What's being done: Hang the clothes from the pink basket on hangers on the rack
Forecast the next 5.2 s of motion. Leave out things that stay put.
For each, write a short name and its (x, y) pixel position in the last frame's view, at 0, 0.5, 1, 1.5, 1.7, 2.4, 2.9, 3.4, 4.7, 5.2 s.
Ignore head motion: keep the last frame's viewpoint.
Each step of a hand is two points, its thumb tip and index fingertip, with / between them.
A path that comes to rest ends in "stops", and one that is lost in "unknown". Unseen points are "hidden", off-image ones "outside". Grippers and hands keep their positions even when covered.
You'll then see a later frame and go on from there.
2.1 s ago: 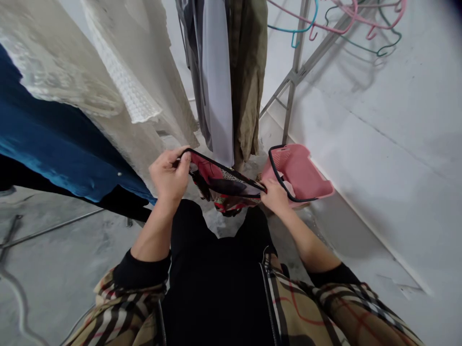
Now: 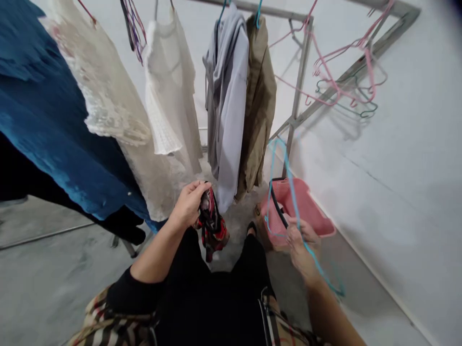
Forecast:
red patterned top: (212, 225) (219, 222) (230, 229) (224, 236) (220, 232) (235, 223) (280, 230) (299, 196) (282, 111) (282, 111)
light blue hanger: hidden (272, 240) (279, 214) (280, 205) (258, 193) (245, 193) (291, 162) (323, 71) hidden hidden
left hand: (214, 184)/(205, 193) (229, 194)/(230, 195) (236, 204)/(239, 198) (233, 202)/(233, 196) (212, 197)/(213, 190) (203, 201)/(204, 196) (218, 198)/(217, 185) (214, 205)/(217, 199) (246, 205)/(245, 204) (251, 204)/(248, 204)

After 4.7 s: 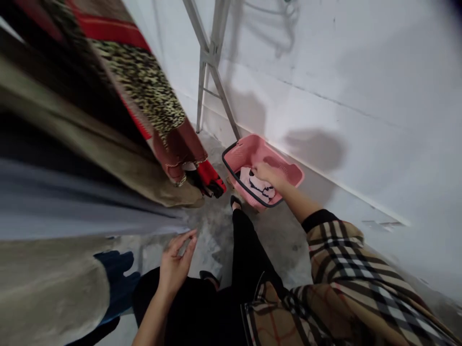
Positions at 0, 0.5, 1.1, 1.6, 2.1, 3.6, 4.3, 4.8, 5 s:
white top with blue trim: (256, 184) (255, 180) (249, 173) (189, 225) outside (183, 260) (168, 339) (139, 333) (133, 325)
left hand: (195, 240)/(196, 233) (209, 215)/(207, 214) (209, 220)/(208, 218) (219, 264)/(198, 231) unknown

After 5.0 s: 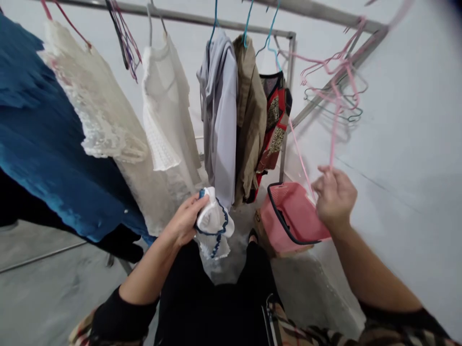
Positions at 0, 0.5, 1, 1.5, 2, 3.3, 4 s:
white top with blue trim: (214, 224) (210, 221) (220, 233) (220, 253) (217, 245) (222, 231) (247, 242)
pink hanger: (334, 111) (304, 265) (296, 247) (280, 227) (275, 212) (228, 216) (249, 209)
left hand: (215, 196)/(213, 200) (228, 202)/(223, 200) (239, 217)/(229, 217) (245, 227)/(247, 221) (245, 218)/(246, 213) (201, 223)/(204, 219) (224, 216)/(226, 207)
right hand: (324, 172)/(315, 173) (306, 261)/(295, 265) (287, 241)/(278, 247) (277, 219)/(277, 208) (263, 237)/(265, 234) (303, 226)/(296, 220) (330, 241)/(323, 246)

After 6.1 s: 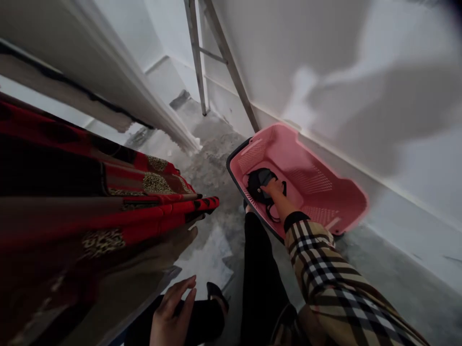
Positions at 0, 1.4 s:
left hand: (194, 293)/(195, 283) (172, 344)/(174, 326)
right hand: (262, 187)/(274, 179) (264, 202)/(270, 201)

